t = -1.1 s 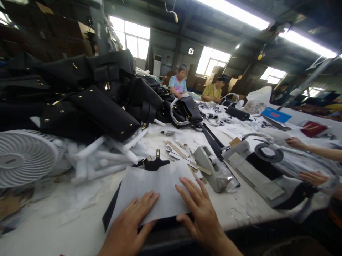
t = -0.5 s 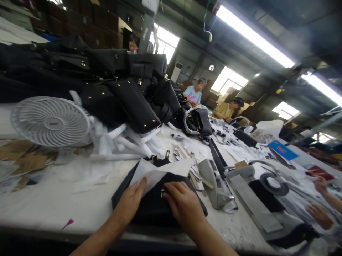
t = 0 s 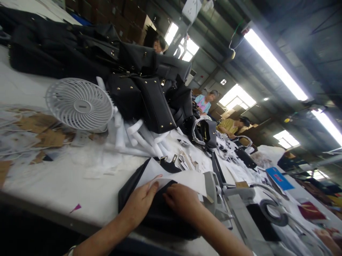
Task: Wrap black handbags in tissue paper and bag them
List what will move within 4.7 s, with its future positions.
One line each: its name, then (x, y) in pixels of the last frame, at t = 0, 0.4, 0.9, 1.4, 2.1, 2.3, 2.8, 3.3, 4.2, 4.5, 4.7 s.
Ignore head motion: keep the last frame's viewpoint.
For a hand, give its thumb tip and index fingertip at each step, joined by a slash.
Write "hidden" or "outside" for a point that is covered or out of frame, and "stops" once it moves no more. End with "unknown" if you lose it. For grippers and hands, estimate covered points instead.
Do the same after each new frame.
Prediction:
white tissue paper sheet: (172, 181) (168, 177) (168, 182) (175, 192) (171, 191) (171, 195) (171, 195) (174, 194) (173, 194) stops
black handbag with gold clasp: (163, 201) (163, 201) (164, 198) (168, 192) (169, 193) (170, 194) (171, 192) (172, 194) (171, 193) stops
left hand: (159, 181)/(162, 176) (159, 182)/(162, 176) (166, 203)/(170, 187) (145, 199)/(173, 201) (158, 212)/(173, 211) (157, 210)/(171, 210) (163, 207)/(172, 198) (166, 204)/(174, 195) (167, 204)/(180, 195) (168, 204)/(180, 197) (166, 204)/(179, 198)
right hand: (166, 194)/(169, 198) (167, 189)/(171, 206) (174, 228)/(179, 197) (181, 221)/(177, 206) (175, 230)/(176, 208) (178, 229)/(176, 211) (180, 221)/(173, 214) (174, 231)/(176, 210) (172, 231)/(178, 207) (193, 247)/(188, 233) (204, 238)/(195, 222)

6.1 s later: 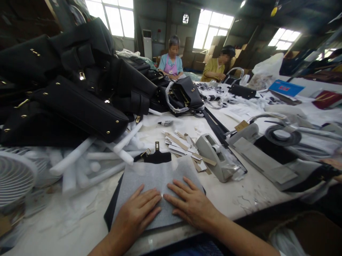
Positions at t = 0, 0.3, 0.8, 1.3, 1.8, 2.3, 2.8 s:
left hand: (156, 208)/(161, 198) (156, 207)/(162, 197) (158, 207)/(163, 198) (157, 205)/(163, 199) (155, 207)/(161, 196) (155, 206)/(158, 194) (157, 206)/(160, 187)
right hand: (174, 212)/(165, 197) (173, 211)/(164, 199) (174, 211)/(165, 196) (173, 211)/(163, 197) (171, 211)/(162, 192) (170, 210)/(160, 192) (168, 213)/(161, 189)

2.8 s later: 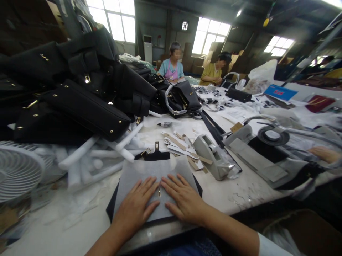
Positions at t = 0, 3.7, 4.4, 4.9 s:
left hand: (156, 201)/(159, 184) (154, 202)/(154, 179) (160, 204)/(157, 177) (160, 207)/(160, 179)
right hand: (166, 206)/(160, 185) (162, 185)/(159, 171) (167, 207)/(160, 179) (163, 160)/(161, 151)

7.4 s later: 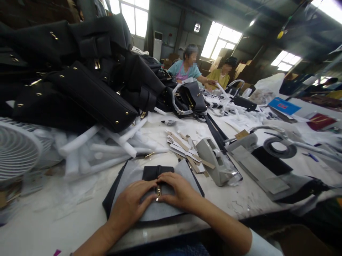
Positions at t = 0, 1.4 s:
right hand: (157, 202)/(156, 182) (161, 193)/(158, 189)

